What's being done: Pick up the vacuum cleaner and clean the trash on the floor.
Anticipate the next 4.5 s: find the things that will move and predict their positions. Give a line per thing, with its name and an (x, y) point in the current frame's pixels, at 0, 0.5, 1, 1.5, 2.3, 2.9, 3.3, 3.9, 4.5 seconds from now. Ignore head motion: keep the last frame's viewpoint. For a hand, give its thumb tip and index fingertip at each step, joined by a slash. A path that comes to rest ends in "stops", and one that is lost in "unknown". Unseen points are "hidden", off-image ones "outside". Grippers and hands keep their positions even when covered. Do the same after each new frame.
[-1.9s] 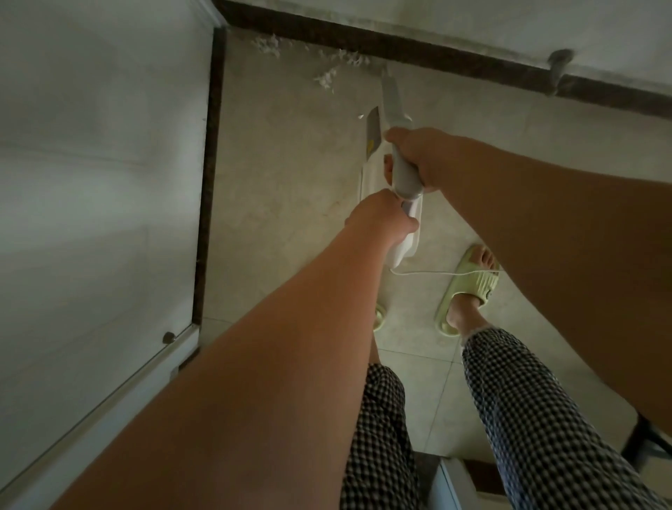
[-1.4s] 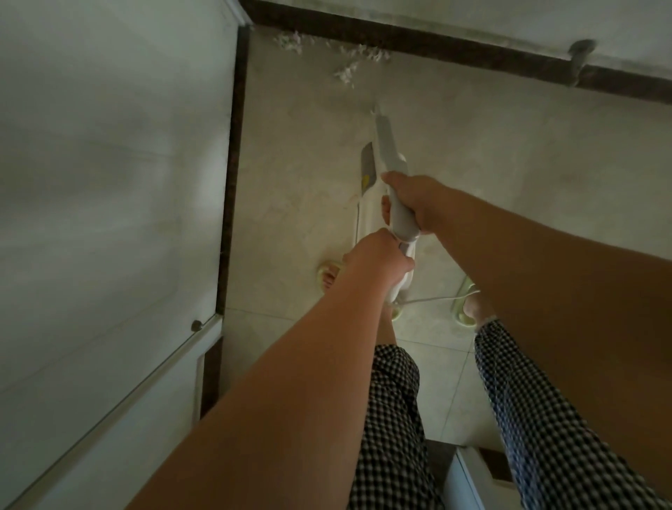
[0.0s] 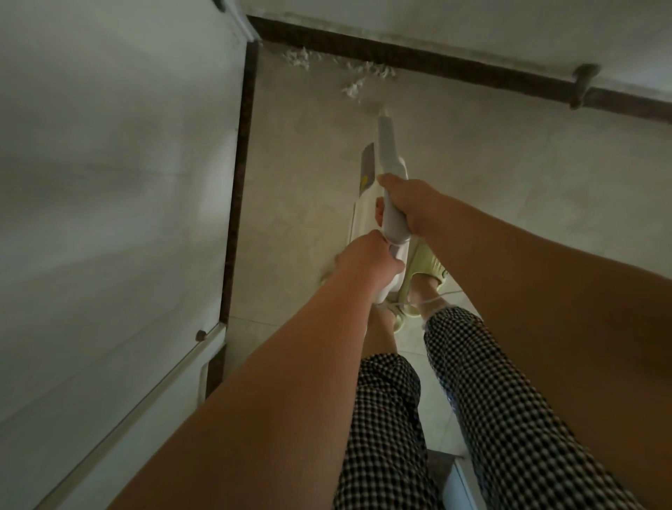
white and grey handheld vacuum cleaner: (381, 210) (408, 171) (407, 174) (405, 172) (393, 168) (389, 168) (386, 169) (381, 170) (380, 188)
left hand: (401, 259)/(382, 248) (429, 215)/(410, 202) (429, 215)/(410, 205) (429, 213)/(411, 203) (418, 208)/(401, 201) (413, 208)/(397, 202) (409, 209)/(393, 202) (405, 207)/(389, 201) (405, 228)/(387, 222)
right hand: (375, 180)/(378, 196) (395, 137)/(399, 153) (392, 140)/(397, 154) (389, 140)/(394, 154) (378, 135)/(384, 148) (373, 135)/(378, 150) (368, 138)/(374, 152) (363, 139)/(368, 154) (367, 158)/(373, 171)

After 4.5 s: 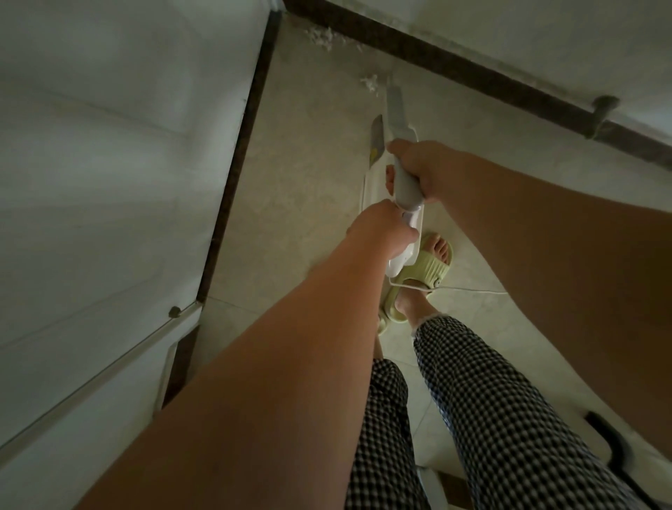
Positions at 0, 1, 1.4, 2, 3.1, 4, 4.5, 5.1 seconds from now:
white and grey handheld vacuum cleaner: (394, 183) (380, 189) (389, 156) (386, 151) (329, 135) (312, 134) (304, 124) (287, 115)
left hand: (414, 228)/(396, 220) (399, 234)/(383, 225) (410, 200)/(393, 191) (409, 195)/(389, 186) (345, 180)/(331, 168) (331, 179)/(317, 167) (326, 168)/(312, 157) (312, 157)/(298, 150)
right hand: (385, 149)/(389, 164) (370, 153)/(373, 171) (377, 118)/(380, 135) (374, 113)/(378, 133) (320, 99)/(321, 116) (302, 96)/(305, 114) (291, 87)/(294, 106) (271, 79)/(274, 97)

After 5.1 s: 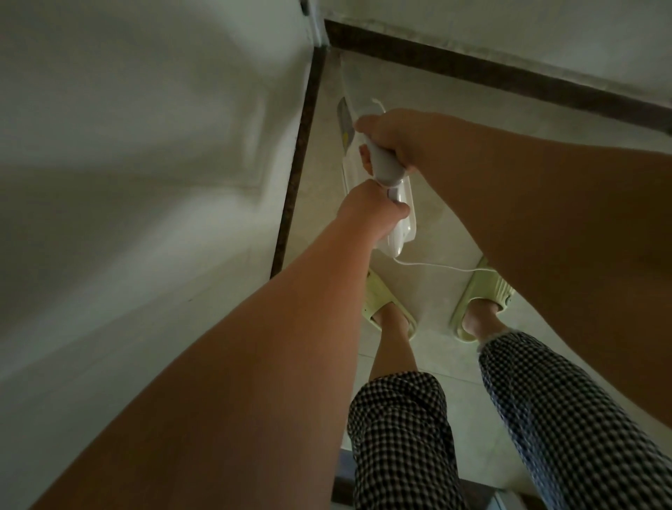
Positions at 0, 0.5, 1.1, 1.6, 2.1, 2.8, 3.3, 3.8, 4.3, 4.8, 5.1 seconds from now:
white and grey handheld vacuum cleaner: (375, 162) (366, 160) (396, 168) (457, 182) (424, 197) (369, 145) (353, 139) (368, 142) (389, 151) (413, 158) (419, 161)
left hand: (408, 203)/(386, 195) (400, 199)/(379, 193) (420, 217)/(401, 203) (466, 238)/(448, 221) (456, 257)/(429, 236) (409, 200)/(380, 184) (387, 200)/(364, 186) (401, 205)/(378, 191) (420, 216)/(397, 197) (445, 225)/(418, 204) (450, 231)/(424, 207)
right hand: (353, 128)/(360, 146) (345, 125)/(351, 143) (386, 127)/(387, 148) (458, 146)/(456, 162) (404, 156)/(408, 175) (333, 92)/(345, 121) (336, 91)/(341, 114) (348, 92)/(355, 119) (373, 99)/(377, 128) (401, 106)/(403, 136) (408, 109)/(409, 139)

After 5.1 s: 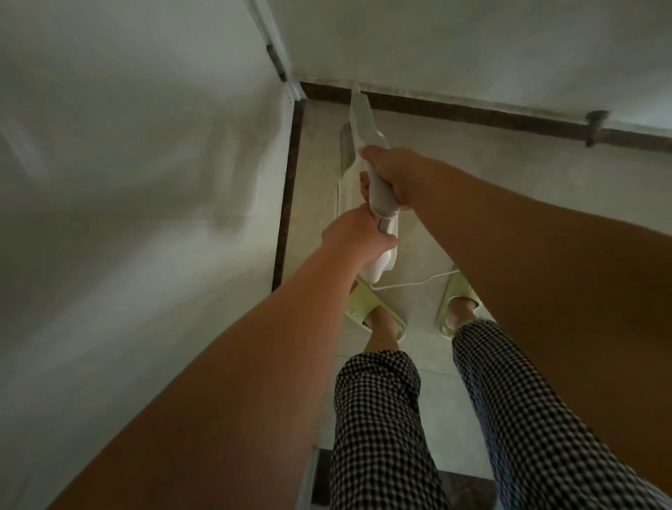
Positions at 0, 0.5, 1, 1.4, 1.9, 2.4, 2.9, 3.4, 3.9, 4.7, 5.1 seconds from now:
white and grey handheld vacuum cleaner: (369, 188) (392, 193) (415, 195) (430, 195) (456, 199) (483, 199) (509, 200) (538, 202) (562, 204) (605, 206) (620, 211)
left hand: (394, 235)/(377, 221) (417, 241)/(400, 226) (440, 245)/(420, 229) (455, 246)/(434, 226) (479, 250)/(457, 232) (509, 252)/(485, 233) (535, 255)/(510, 237) (567, 257)/(542, 240) (592, 260)/(564, 242) (631, 266)/(610, 253) (637, 277)/(618, 254)
right hand: (357, 153)/(361, 173) (383, 156)/(385, 177) (406, 158)/(407, 179) (424, 157)/(425, 177) (449, 161)/(450, 182) (475, 162)/(475, 184) (501, 162)/(499, 183) (532, 165)/(534, 185) (558, 165)/(554, 187) (602, 168)/(594, 188) (622, 171)/(604, 193)

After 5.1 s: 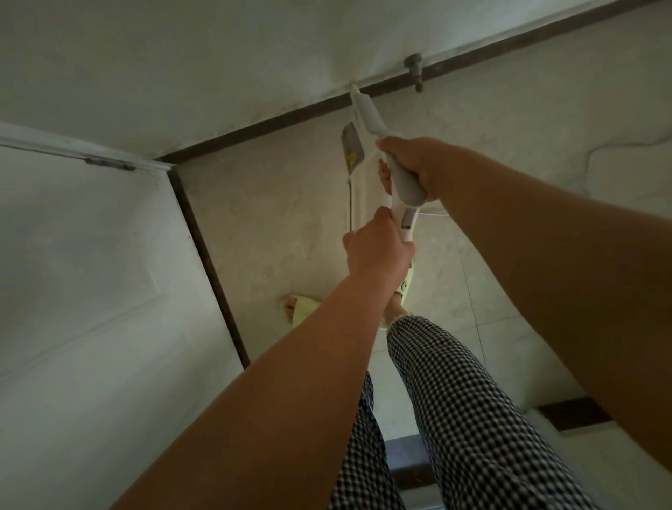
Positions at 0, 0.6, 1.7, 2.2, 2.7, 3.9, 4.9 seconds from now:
white and grey handheld vacuum cleaner: (382, 181) (407, 171) (323, 180) (213, 228) (152, 267) (484, 188) (503, 157)
left hand: (414, 233)/(393, 219) (436, 223)/(418, 207) (326, 219)/(316, 206) (220, 267)/(207, 257) (174, 297)/(160, 291) (498, 229)/(490, 218) (531, 211)/(518, 194)
right hand: (369, 145)/(376, 164) (402, 134)/(403, 153) (321, 149)/(324, 165) (203, 201)/(209, 210) (133, 249)/(142, 256) (475, 159)/(478, 173) (487, 123)/(488, 140)

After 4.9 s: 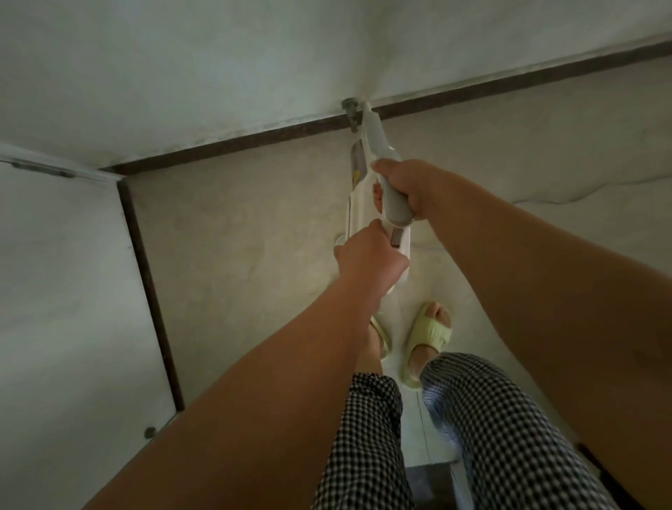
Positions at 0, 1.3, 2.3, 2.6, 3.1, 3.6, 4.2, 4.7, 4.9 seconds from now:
white and grey handheld vacuum cleaner: (379, 200) (483, 177) (487, 177) (513, 171) (539, 164) (567, 155) (612, 144) (634, 142) (644, 138)
left hand: (400, 255)/(389, 237) (518, 227)/(503, 211) (515, 228)/(498, 210) (545, 221)/(529, 206) (569, 218)/(557, 200) (604, 209)/(592, 191) (652, 201)/(639, 181) outside/(661, 176) outside
right hand: (366, 167)/(372, 183) (467, 147)/(472, 162) (473, 146)/(476, 163) (497, 138)/(499, 157) (523, 133)/(524, 150) (551, 122)/(545, 143) (593, 110)/(594, 130) (616, 107)/(609, 129) (630, 100)/(620, 124)

